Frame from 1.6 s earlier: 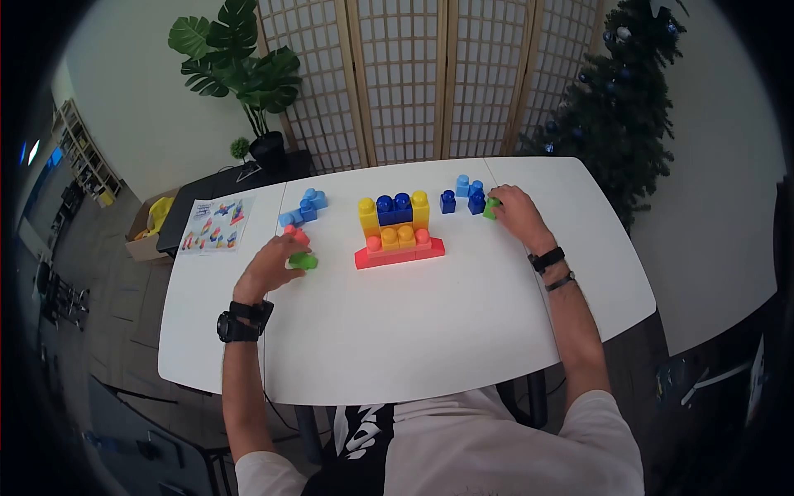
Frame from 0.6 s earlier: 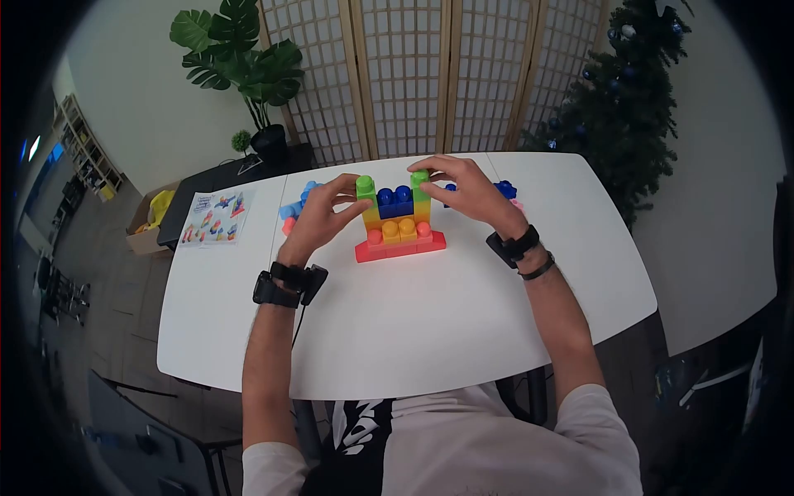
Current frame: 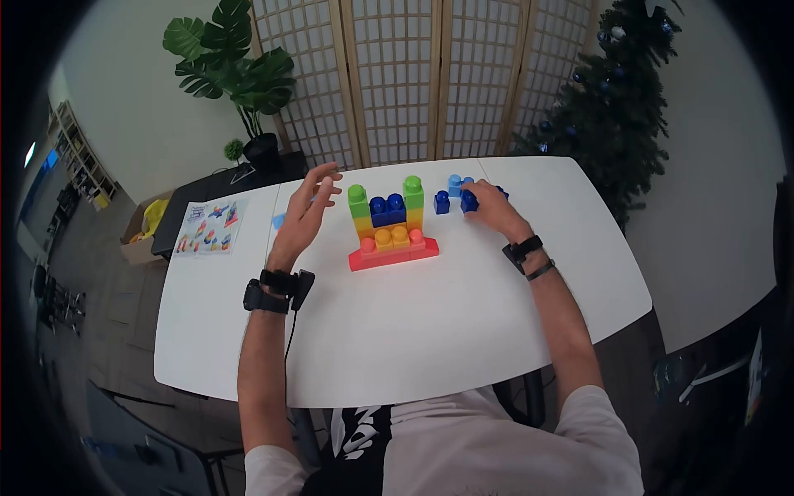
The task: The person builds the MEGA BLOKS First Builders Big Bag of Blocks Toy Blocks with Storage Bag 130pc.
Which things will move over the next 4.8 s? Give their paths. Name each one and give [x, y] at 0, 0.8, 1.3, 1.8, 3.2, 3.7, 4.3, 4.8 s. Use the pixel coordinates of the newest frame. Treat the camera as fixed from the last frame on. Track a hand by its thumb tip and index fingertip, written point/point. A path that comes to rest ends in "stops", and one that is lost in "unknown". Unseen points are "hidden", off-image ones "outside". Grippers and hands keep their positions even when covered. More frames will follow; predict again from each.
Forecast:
dark blue block: [442, 203] [360, 201] [365, 183] [365, 203] [366, 209] stops
dark blue block: [469, 200] [395, 194] [386, 163] [384, 199] stops
medium blue block: [300, 210] [300, 210] [300, 210] [300, 210] [300, 214] [320, 231] [349, 163] [363, 185]
medium blue block: [468, 182] [468, 182] [468, 182] [468, 182] [468, 194] [466, 220] [387, 161] [382, 182]
left hand: [336, 185]/[334, 163] [353, 209]/[354, 197] [358, 192]/[359, 172] [367, 216]/[365, 195] [297, 217]/[295, 196] [317, 235]/[314, 217] [351, 174]/[344, 136] [368, 197]/[363, 173]
right hand: [469, 210]/[462, 188] [396, 204]/[393, 191] [383, 176]/[385, 149] [383, 212]/[381, 188] [465, 195]/[465, 177] [465, 223]/[462, 208] [387, 166]/[387, 139] [381, 193]/[378, 170]

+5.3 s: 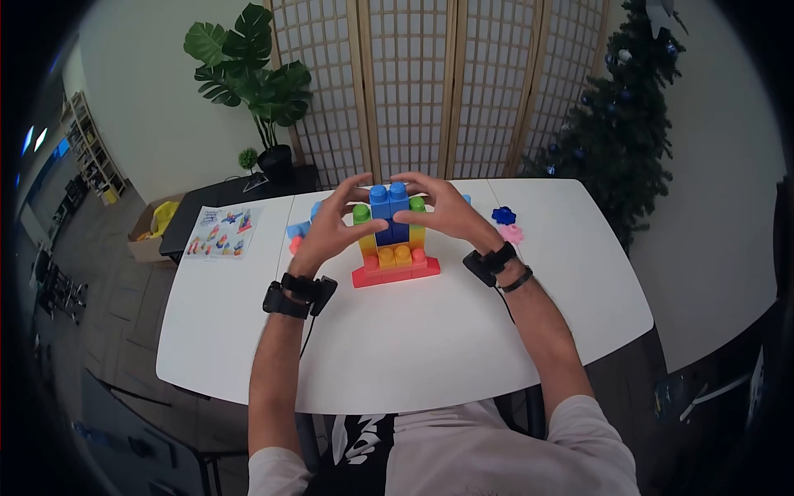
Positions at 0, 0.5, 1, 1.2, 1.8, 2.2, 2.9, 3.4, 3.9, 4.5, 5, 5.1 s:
wide light blue rounded block: [316, 208] [316, 208] [316, 208] [326, 212] [391, 174] [391, 188] stops
small light blue block: [466, 200] [466, 200] [462, 209] [463, 212] [464, 216] [460, 208] [386, 160] stops
left hand: [380, 213]/[375, 182] [289, 246]/[300, 219] [304, 217]/[307, 196] [319, 221]/[324, 200] [379, 182]/[379, 162] [388, 199]/[387, 181] [389, 207]/[390, 192] [390, 209]/[389, 192] [313, 204]/[309, 181] [276, 259]/[276, 239] [290, 239]/[286, 216] [288, 231]/[281, 212]
right hand: [397, 211]/[394, 180] [467, 183]/[465, 171] [462, 212]/[456, 197] [461, 219]/[456, 204] [460, 222]/[462, 209] [457, 214]/[459, 199] [384, 180]/[381, 151] [385, 185]/[382, 150] [475, 174]/[474, 153] [516, 222]/[514, 216] [500, 217]/[497, 213] [497, 213]/[495, 208]

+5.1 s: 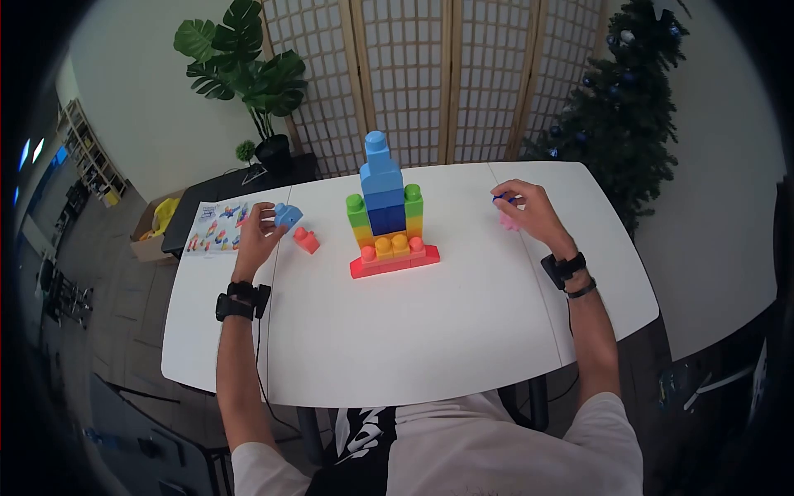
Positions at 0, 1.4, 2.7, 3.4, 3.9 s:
light blue block with axle peg: [288, 216] [368, 247] [375, 243] stops
coral red block with axle peg: [306, 241] [306, 241] [305, 241] [367, 273] [411, 229]
left hand: [284, 224]/[276, 205] [370, 253]/[345, 203] [316, 238]/[290, 222] [366, 289]/[364, 258] [372, 271]/[347, 204]
right hand: [497, 200]/[494, 195] [384, 243]/[373, 228] [485, 178]/[488, 176] [386, 281]/[375, 255] [422, 226]/[417, 208]

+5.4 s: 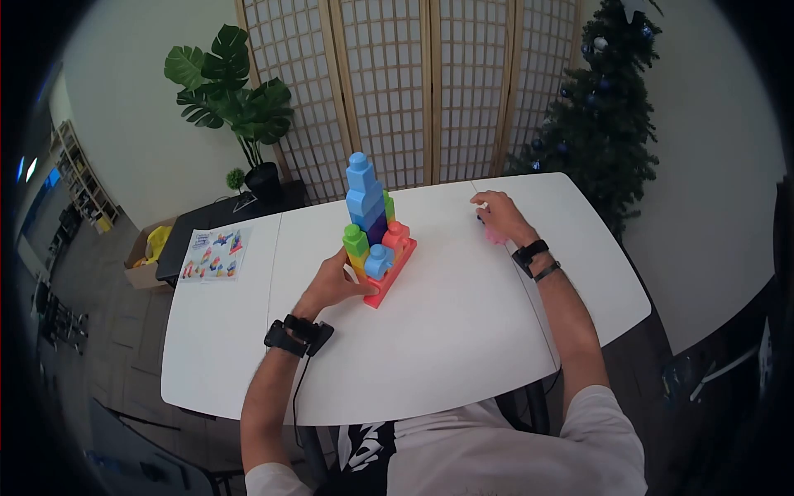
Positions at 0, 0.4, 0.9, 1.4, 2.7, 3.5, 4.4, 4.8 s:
green block: [356, 241] [355, 240] [329, 221] stops
green block: [390, 205] [388, 204] [367, 191] stops
dark blue block: [373, 231] [373, 230] [346, 214] [348, 215] stops
dark blue block: [381, 221] [381, 220] [358, 205] stops
medium blue block: [366, 219] [364, 218] [339, 201] stops
medium blue block: [377, 208] [378, 208] [353, 192] stops
wide light blue rounded block: [365, 198] [364, 197] [340, 181] stops
small light blue block: [360, 170] [359, 169] [333, 155] [333, 157] [338, 156] stops
light blue block with axle peg: [378, 260] [379, 260] [352, 242] stops
coral red block with axle peg: [396, 237] [395, 235] [373, 222] stops
dark blue gear piece: [483, 215] [488, 215] [465, 214] [383, 249] [363, 248] stops
pink gear piece: [494, 233] [494, 233] [494, 233] [494, 233] [494, 233] [445, 231] [386, 230] [387, 230]
block structure with long red base: [388, 269] [392, 268] [370, 253] [366, 260] stops
left hand: [376, 290]/[363, 249] [387, 289]/[373, 254] [359, 270]/[345, 249] [363, 271]/[350, 250] stops
right hand: [480, 207]/[473, 199] [495, 218]/[491, 211] [472, 210]/[468, 199] [392, 253]/[395, 244] [427, 225]/[442, 233] [449, 228]/[447, 221] [394, 234]/[394, 224] [395, 236]/[393, 224]

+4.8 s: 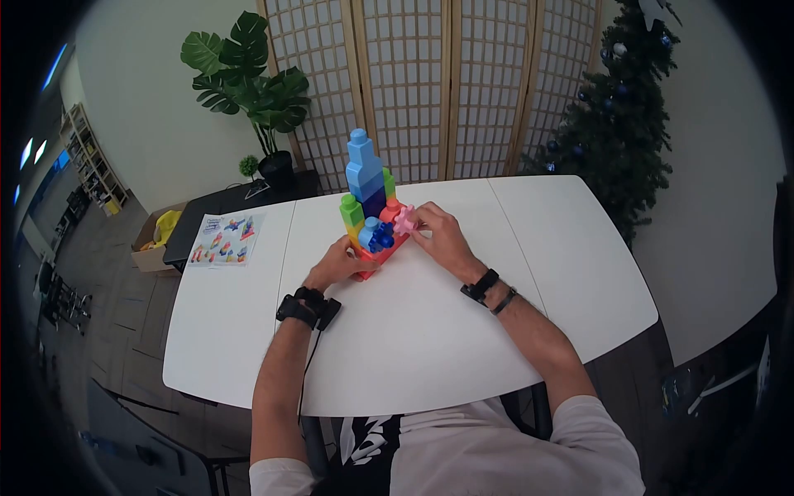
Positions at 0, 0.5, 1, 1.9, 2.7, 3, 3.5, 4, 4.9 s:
green block: [351, 210] [352, 210] [352, 209] [355, 204] [363, 197] stops
green block: [388, 182] [389, 181] [390, 182] [400, 184] [413, 189] stops
dark blue block: [380, 195] [381, 194] [381, 194] [388, 197] [398, 198] stops
medium blue block: [362, 191] [362, 191] [362, 190] [370, 190] [380, 187] stops
medium blue block: [376, 182] [377, 181] [377, 182] [387, 184] [397, 184] stops
wide light blue rounded block: [363, 171] [364, 170] [365, 171] [373, 171] [386, 166] stops
small light blue block: [360, 145] [360, 144] [360, 145] [370, 143] [382, 140] stops
coral red block with axle peg: [391, 212] [391, 212] [391, 211] [400, 214] stops
left hand: [379, 263]/[367, 244] [379, 263]/[368, 244] [380, 262]/[368, 243] [375, 262]/[369, 227] [376, 258]/[371, 231] [360, 258]/[355, 229] [137, 333]/[116, 321] [154, 411]/[142, 417] [125, 429]/[122, 430]
right hand: [411, 227]/[409, 215] [411, 228]/[408, 217] [408, 227]/[408, 217] [438, 240]/[431, 229] [433, 244]/[433, 233] [440, 250]/[440, 235] [465, 258]/[467, 239] stops

